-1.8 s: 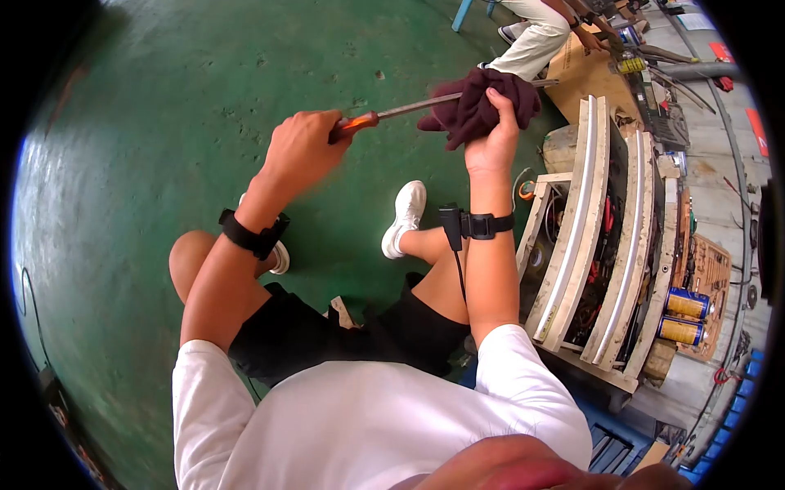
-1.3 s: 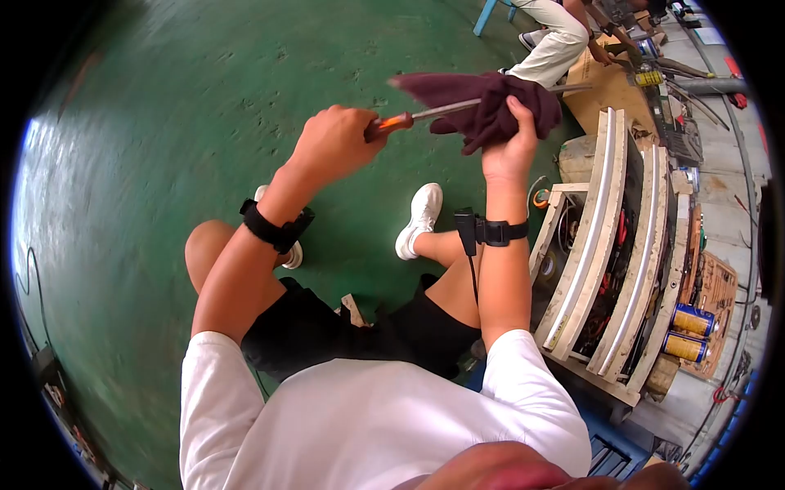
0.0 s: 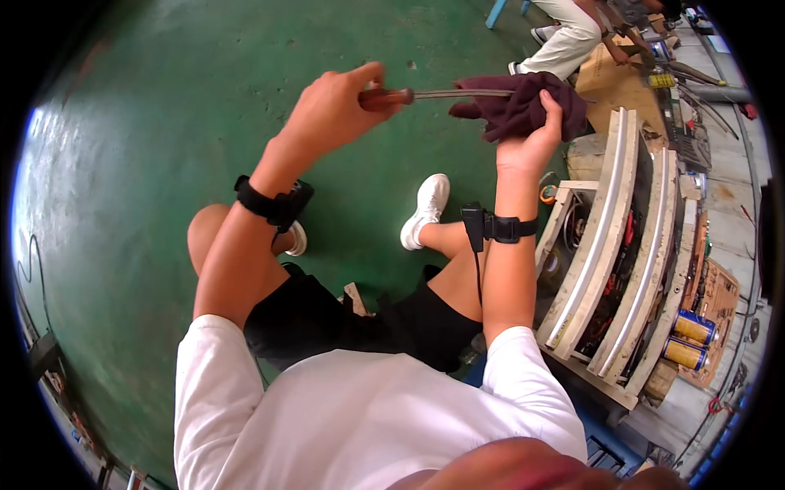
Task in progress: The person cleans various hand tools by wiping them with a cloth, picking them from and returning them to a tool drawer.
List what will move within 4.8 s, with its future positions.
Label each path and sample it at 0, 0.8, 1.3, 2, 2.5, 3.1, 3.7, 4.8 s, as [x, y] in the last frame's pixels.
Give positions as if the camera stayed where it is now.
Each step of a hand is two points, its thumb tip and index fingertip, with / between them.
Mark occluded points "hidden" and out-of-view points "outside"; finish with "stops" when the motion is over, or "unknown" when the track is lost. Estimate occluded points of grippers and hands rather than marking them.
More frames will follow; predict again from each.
maroon cloth: [520, 105] [480, 111] [532, 108] [629, 371] [585, 444] [601, 398] stops
orange-handled long screwdriver: [444, 94] [432, 96] [456, 112] [503, 236] [656, 343] [656, 338] [641, 345] [635, 343]
yellow-handled long screwdriver: hidden hidden hidden hidden hidden [665, 352] hidden [695, 300]
left hand: [387, 104]/[367, 88] [375, 112]/[369, 101] [415, 139]/[401, 136] [390, 157]/[363, 152] [650, 281]/[639, 260] [664, 332]/[667, 313] [642, 338]/[650, 333] [692, 249]/[707, 255]
right hand: [546, 94]/[541, 79] [492, 94]/[502, 83] [547, 102]/[541, 82] [633, 413]/[675, 378] [596, 449]/[623, 432] [606, 387]/[629, 381] stops

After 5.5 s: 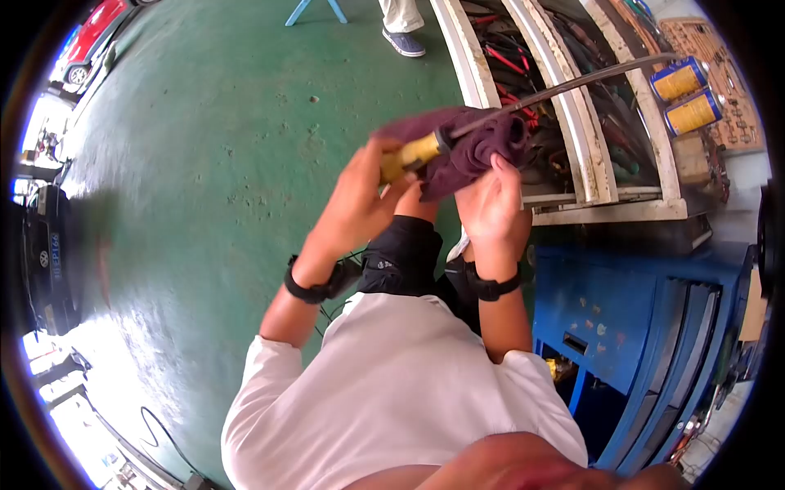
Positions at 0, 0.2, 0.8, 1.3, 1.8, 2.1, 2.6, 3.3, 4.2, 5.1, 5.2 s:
maroon cloth: [472, 149] [471, 168] [640, 255] [669, 310] [642, 242] [631, 201] [625, 189] [626, 190] [626, 192] [639, 245] [641, 269]
yellow-handled long screwdriver: [491, 119] [493, 142] [546, 258] [556, 273] [543, 82] [585, 70] [615, 97] [612, 107] stops
teal and black long screwdriver: hidden hidden hidden hidden [613, 77] [613, 77] hidden hidden hidden [605, 171] [607, 179]
left hand: [409, 177]/[397, 148] [427, 214]/[415, 195] [473, 268]/[471, 251] [470, 250]/[480, 234] [476, 72]/[470, 53] [546, 53]/[538, 27] [596, 84]/[589, 65] [599, 84]/[605, 79] [567, 34]/[564, 15] [558, 166]/[548, 131] [559, 173]/[550, 137]
right hand: [500, 154]/[482, 114] [470, 173]/[485, 131] [667, 266]/[687, 251] [696, 336]/[705, 322] [645, 235]/[671, 232] [613, 195]/[644, 187] [609, 185]/[636, 173] [612, 184]/[637, 176] [613, 186]/[639, 181] [622, 232]/[655, 257] [625, 251]/[655, 278]

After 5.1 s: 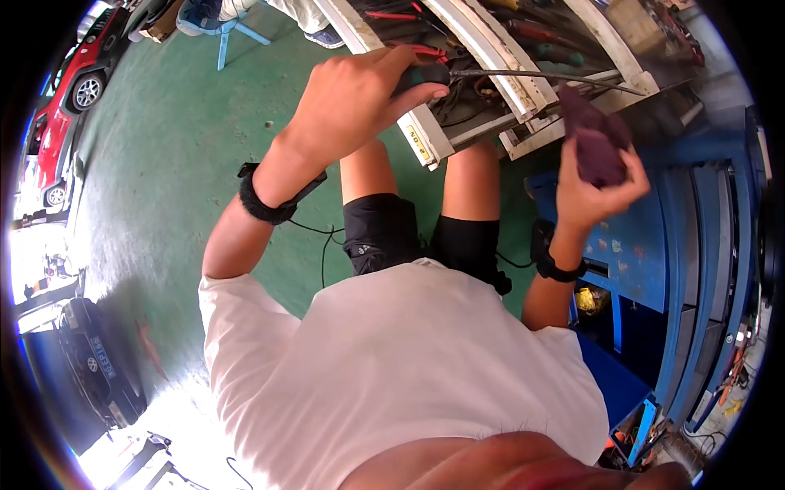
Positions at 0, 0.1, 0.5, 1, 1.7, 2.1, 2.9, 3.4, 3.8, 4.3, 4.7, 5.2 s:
maroon cloth: [596, 141] [613, 169] [525, 149] [590, 177] [665, 254] [693, 232] [480, 53] [520, 118] [615, 148] [654, 215] [710, 227] [501, 106]
teal and black long screwdriver: [491, 73] [499, 81] [512, 130] [471, 140] [471, 171] [381, 22] [461, 50] [489, 93] [470, 91] [484, 118] [390, 68] [489, 84]
left hand: [436, 95]/[408, 67] [442, 102]/[415, 72] [478, 139]/[477, 114] [356, 143]/[365, 123] [335, 140]/[343, 128] [281, 64]/[277, 51] [393, 67]/[393, 53] [405, 107]/[402, 88] [377, 102]/[380, 77] [372, 111]/[380, 88] [294, 121]/[291, 105] [456, 101]/[453, 78]
right hand: [570, 134]/[622, 148] [585, 154]/[635, 174] [515, 159]/[532, 137] [579, 168]/[610, 158] [667, 267]/[682, 245] [679, 213]/[710, 212] [482, 73]/[476, 26] [506, 118]/[517, 63] [603, 151]/[632, 117] [667, 216]/[676, 203] [692, 218]/[722, 216] [509, 106]/[514, 87]

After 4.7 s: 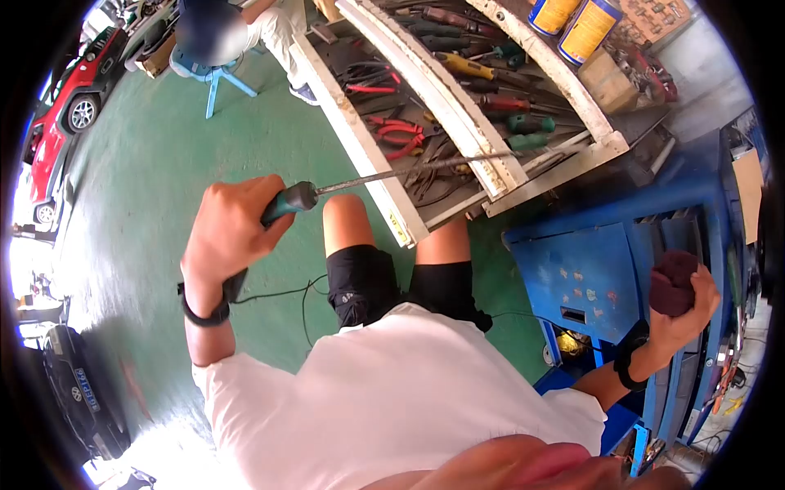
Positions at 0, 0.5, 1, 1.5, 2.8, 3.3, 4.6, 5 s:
maroon cloth: [673, 283] [468, 214] [561, 238] [631, 245] [522, 188] stops
teal and black long screwdriver: [368, 179] [457, 190] [480, 202] [305, 101] [443, 56] [474, 63] [511, 83] [511, 83]
left hand: [282, 220]/[279, 207] [428, 203]/[425, 185] [382, 193]/[381, 175] [278, 92]/[267, 86] [409, 58]/[405, 42] [446, 63]/[439, 46] [509, 91]/[510, 64] [439, 6]/outside
right hand: [656, 276]/[685, 273] [476, 209]/[480, 198] [569, 238]/[585, 229] [618, 244]/[643, 228] [519, 195]/[528, 163] stops

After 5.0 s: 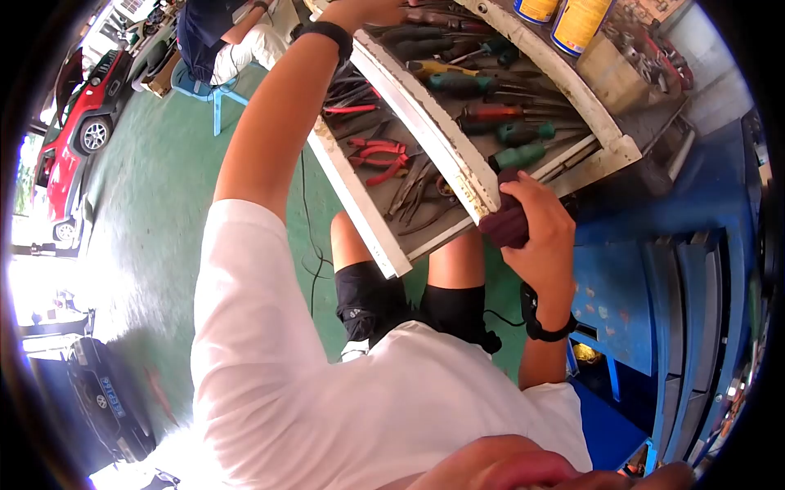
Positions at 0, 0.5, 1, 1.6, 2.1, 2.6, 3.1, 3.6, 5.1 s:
maroon cloth: [505, 216] [506, 214] [507, 214] [526, 218] [554, 265] [581, 277] [574, 261] [621, 256] [513, 265]
red and black screwdriver: [456, 22] [455, 19] [453, 17] [400, 46] [534, 269] [516, 271] [511, 214] [472, 198] hidden
left hand: [412, 6]/outside [468, 40]/[474, 34] [437, 27]/[440, 16] [383, 79]/[372, 91] [504, 289]/[501, 256] [486, 276]/[475, 254] [470, 216]/[464, 183] [434, 212]/[430, 178] [478, 65]/[478, 49]
right hand: [506, 227]/[510, 187] [497, 228]/[508, 188] [499, 227]/[511, 187] [513, 226]/[530, 195] [557, 260]/[596, 221] [610, 273]/[637, 245] [542, 259]/[599, 241] [607, 246]/[636, 237] [500, 269]/[523, 248]

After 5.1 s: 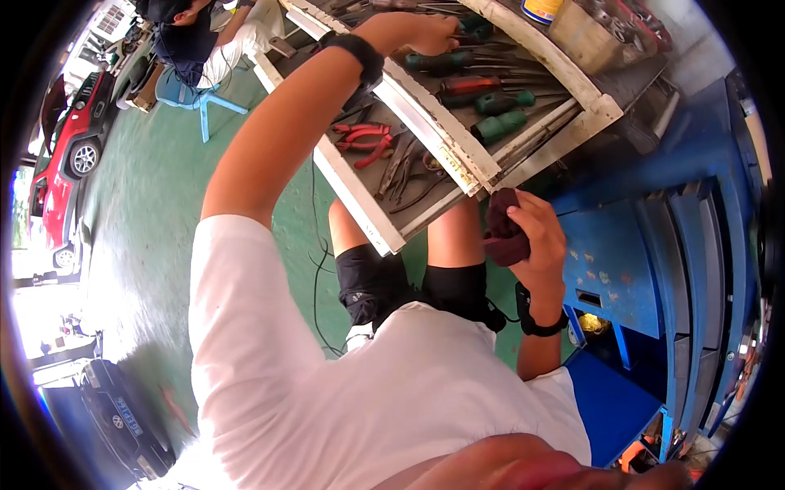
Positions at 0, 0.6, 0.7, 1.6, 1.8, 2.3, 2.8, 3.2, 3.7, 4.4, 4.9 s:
maroon cloth: [504, 228] [499, 215] [480, 209] [476, 220] [474, 217] [486, 215] [489, 213] [509, 227] [538, 231] [551, 231] [530, 228]
brown wooden-handled screwdriver: hidden hidden hidden hidden [407, 3] [407, 3] [386, 2] [391, 42] [514, 221] [502, 219] [490, 211]
left hand: [453, 42]/[452, 28] [382, 59]/[395, 42] [364, 72]/[381, 53] [423, 66]/[438, 49] [411, 56]/[416, 45] outside outside [367, 62]/[368, 57] [480, 236]/[482, 223] [466, 235]/[472, 207] [457, 228]/[455, 197]
right hand: [492, 234]/[511, 208] [482, 222]/[511, 193] [465, 216]/[489, 179] [469, 225]/[479, 175] [471, 220]/[474, 172] [479, 219]/[492, 167] [481, 212]/[492, 166] [510, 217]/[543, 177] [531, 222]/[574, 187] [552, 220]/[599, 185] [550, 216]/[586, 177]

